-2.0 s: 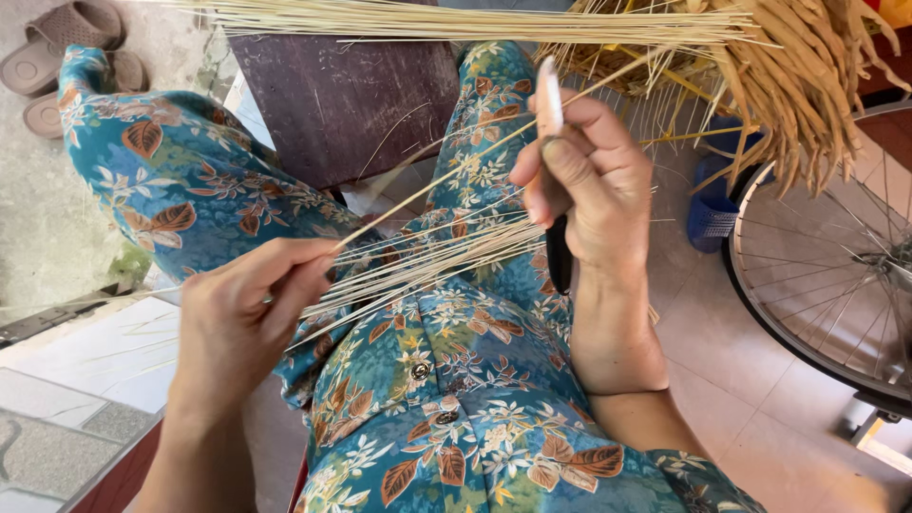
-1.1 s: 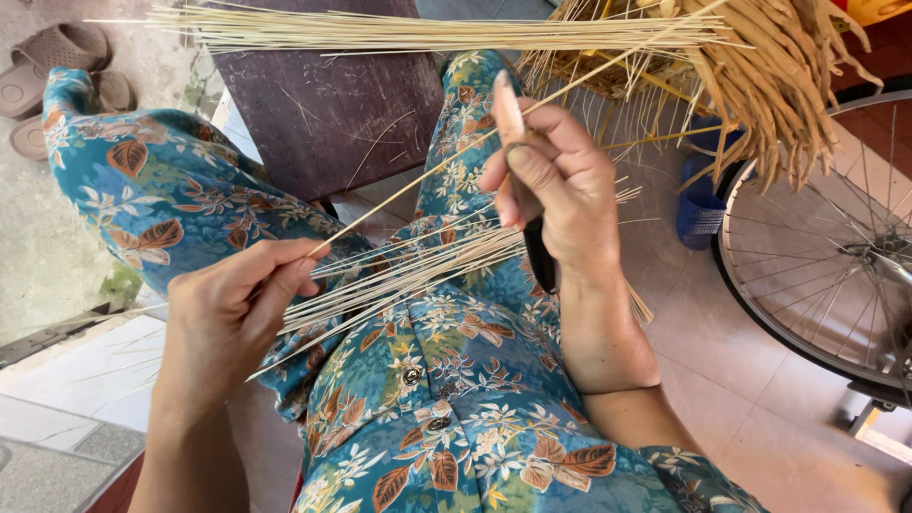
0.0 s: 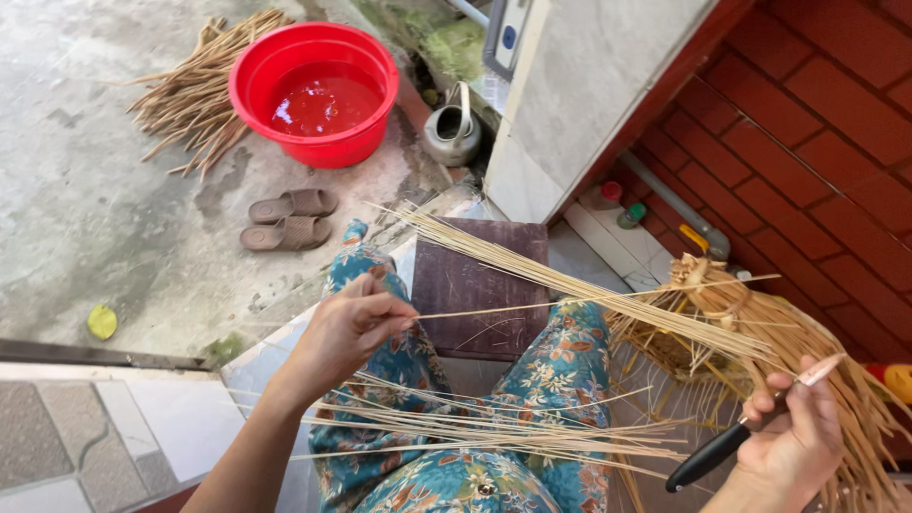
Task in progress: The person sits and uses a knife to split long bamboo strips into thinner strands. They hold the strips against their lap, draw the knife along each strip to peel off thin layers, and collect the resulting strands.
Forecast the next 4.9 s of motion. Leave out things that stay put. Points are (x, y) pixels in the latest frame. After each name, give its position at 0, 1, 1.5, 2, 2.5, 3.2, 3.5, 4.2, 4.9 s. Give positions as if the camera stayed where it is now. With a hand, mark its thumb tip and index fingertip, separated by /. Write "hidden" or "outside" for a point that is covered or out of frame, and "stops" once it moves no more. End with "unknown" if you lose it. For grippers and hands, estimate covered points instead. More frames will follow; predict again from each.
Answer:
black-handled knife: (752, 423) (665, 424) (538, 357) (555, 355) (526, 364) (530, 367) (558, 355) (595, 350) (657, 352)
thin bamboo strip: (492, 309) (398, 219) (470, 280) (494, 313) (491, 327) (479, 336) (470, 334) (455, 339) (443, 318)
left hand: (406, 322)/(409, 313) (422, 245)/(419, 244) (481, 283)/(484, 280) (474, 322)/(479, 305) (479, 334)/(484, 321) (465, 343)/(468, 332) (456, 337)/(458, 328) (440, 342)/(443, 333) (429, 319)/(432, 313)
right hand: (800, 390)/(803, 373) (694, 387)/(705, 344) (543, 325)/(546, 280) (560, 331)/(557, 286) (524, 338)/(519, 309) (529, 342)/(525, 310) (562, 331)/(556, 307) (605, 322)/(596, 296) (687, 323)/(699, 281)

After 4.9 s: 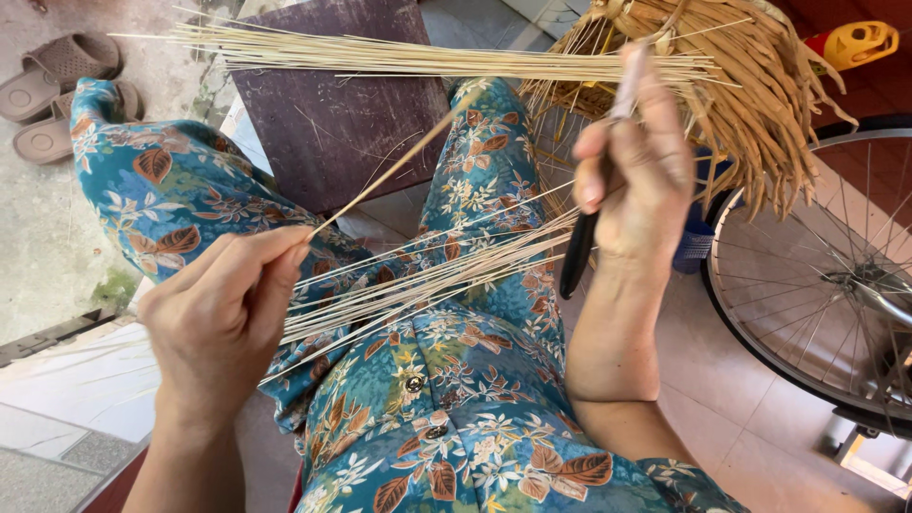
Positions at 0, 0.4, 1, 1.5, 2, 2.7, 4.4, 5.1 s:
black-handled knife: (603, 171) (451, 247) (524, 204) (635, 175) (693, 188) (469, 241) hidden (530, 225)
thin bamboo strip: (316, 229) (362, 226) (339, 248) (302, 231) (396, 287) hidden hidden hidden
left hand: (297, 238)/(297, 229) (349, 234)/(346, 225) (323, 257)/(322, 246) (293, 233)/(287, 228) (451, 261)/(435, 220) (438, 300)/(437, 252) unknown
right hand: (633, 121)/(641, 54) (434, 218)/(411, 180) (528, 167)/(513, 128) (665, 121)/(673, 91) (731, 150)/(738, 128) (449, 176)/(438, 164) unknown

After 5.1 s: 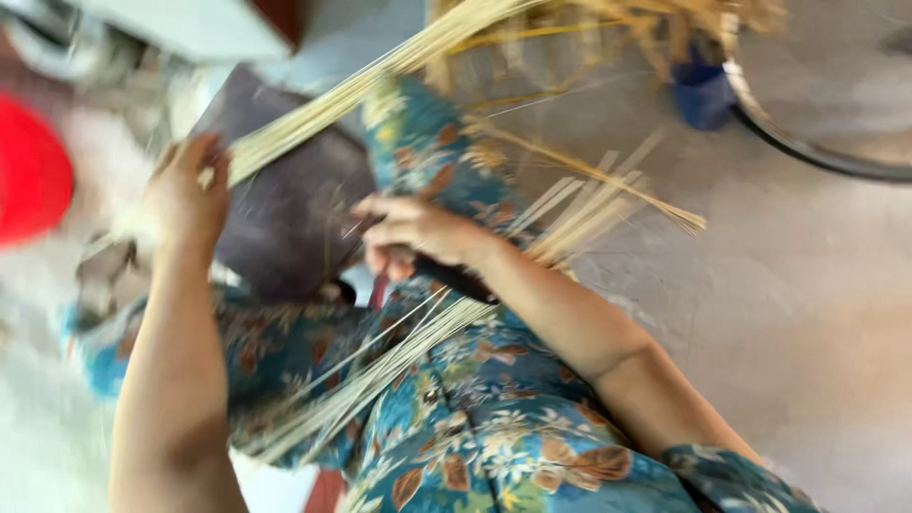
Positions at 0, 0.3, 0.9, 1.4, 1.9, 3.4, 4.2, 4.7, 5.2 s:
black-handled knife: (425, 262) (383, 254) (350, 287) (348, 283) (354, 275) (335, 272) (390, 182) (329, 343) (341, 286)
thin bamboo strip: hidden hidden hidden hidden hidden (269, 371) (224, 376) (272, 320) (270, 333)
left hand: (222, 166)/(216, 152) (269, 155)/(257, 149) (250, 201)/(239, 203) (236, 208)/(227, 213) (150, 272)/(147, 273) (251, 473)/(260, 457) (215, 486)/(227, 470) (260, 408)/(263, 395) (253, 428)/(252, 417)
right hand: (369, 236)/(350, 235) (348, 240)/(330, 242) (311, 281)/(295, 286) (307, 274)/(291, 278) (308, 269)/(291, 270) (302, 265)/(279, 251) (357, 170)/(325, 135) (296, 345)/(263, 332) (308, 283)/(278, 261)

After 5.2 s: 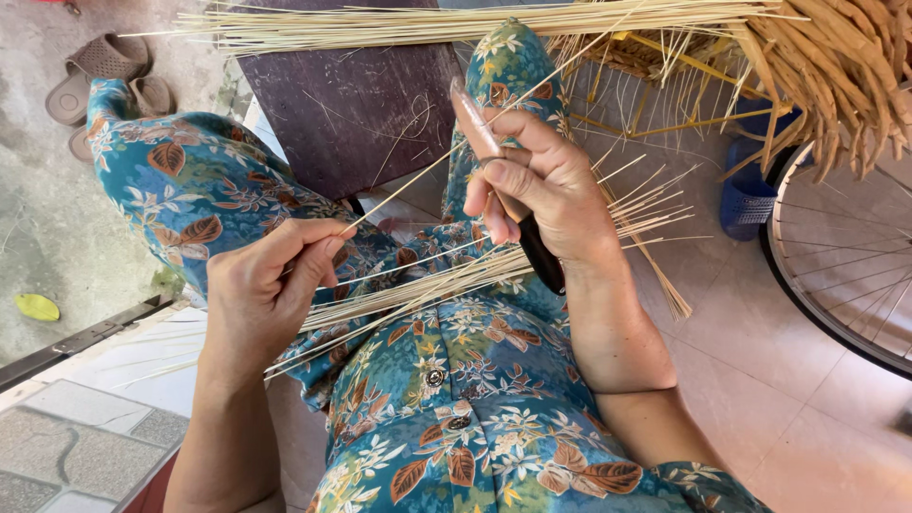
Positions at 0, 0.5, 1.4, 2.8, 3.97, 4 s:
black-handled knife: (509, 190) (540, 165) (521, 185) (454, 217) (437, 218) (438, 218)
thin bamboo strip: (420, 174) (397, 195) (350, 155) (215, 146) (384, 191) (385, 191)
left hand: (335, 238)/(341, 228) (308, 257)/(314, 242) (272, 246)/(279, 236) (322, 156)/(320, 141) (373, 206)/(369, 192) (373, 207)/(369, 192)
right hand: (492, 163)/(476, 120) (527, 137)/(511, 96) (500, 172)/(508, 80) (439, 205)/(422, 128) (423, 205)/(409, 162) (424, 203)/(409, 160)

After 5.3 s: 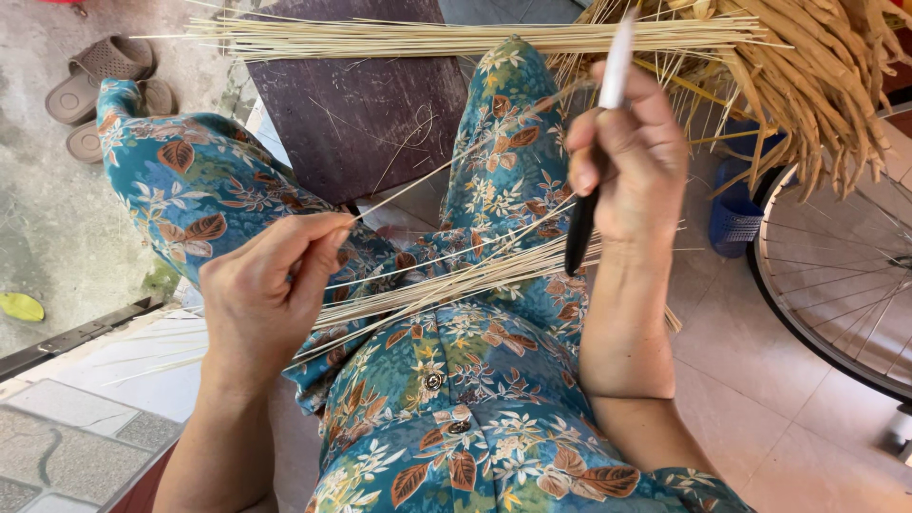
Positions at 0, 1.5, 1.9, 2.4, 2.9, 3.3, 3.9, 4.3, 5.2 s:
black-handled knife: (598, 147) (556, 152) (550, 168) (651, 139) (711, 156) (517, 175) (511, 176) (513, 178) (510, 188)
thin bamboo strip: (356, 218) (380, 217) (356, 206) (355, 198) (439, 273) hidden hidden hidden hidden
left hand: (341, 228)/(340, 213) (364, 228)/(364, 218) (340, 217)/(338, 208) (345, 209)/(345, 202) (495, 254)/(489, 214) (434, 105)/(434, 99) (419, 47)/(419, 44) (421, 43)/(418, 50) (363, 101)/(365, 93)
right hand: (606, 109)/(602, 74) (566, 113)/(559, 73) (549, 132)/(551, 70) (677, 89)/(694, 55) (738, 118)/(751, 79) (511, 130)/(494, 106) (500, 136)/(474, 116) (502, 137)/(476, 116) (495, 153)/(469, 110)

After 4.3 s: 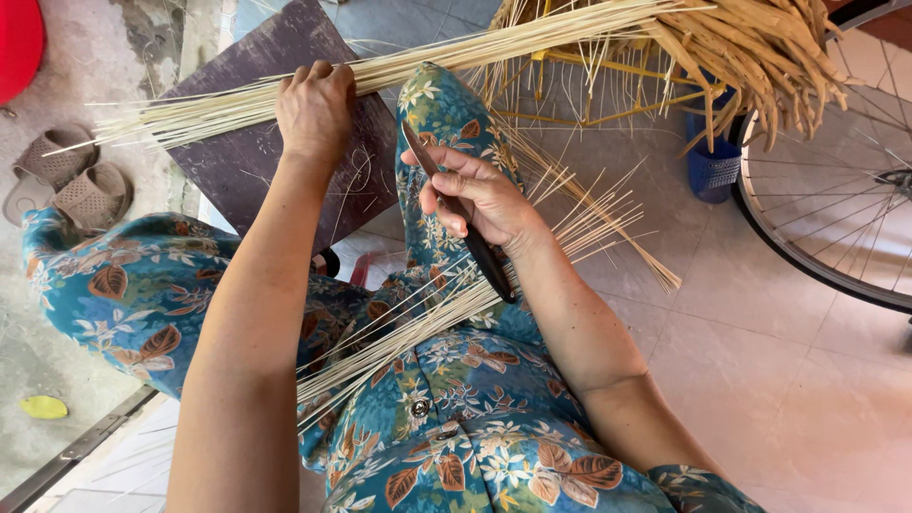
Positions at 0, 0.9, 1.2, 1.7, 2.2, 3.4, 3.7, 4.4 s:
black-handled knife: (457, 212) (452, 230) (410, 272) (425, 274) (428, 284) (510, 238) (485, 223) (588, 184)
thin bamboo strip: hidden (283, 173) (325, 226) (335, 286) (352, 285) (309, 292) (304, 311) (304, 295)
left hand: (345, 82)/(344, 89) (269, 192)/(269, 182) (285, 274)/(287, 257) (291, 344)/(296, 322) (316, 340)/(321, 320) (228, 388)/(238, 372) (232, 394)/(243, 377) (232, 397)/(246, 378)
right hand: (437, 176)/(408, 156) (427, 201)/(395, 159) (386, 266)/(359, 194) (402, 252)/(380, 216) (406, 258)/(383, 228) (490, 224)/(479, 135) (460, 211)/(462, 113) (588, 126)/(609, 61)

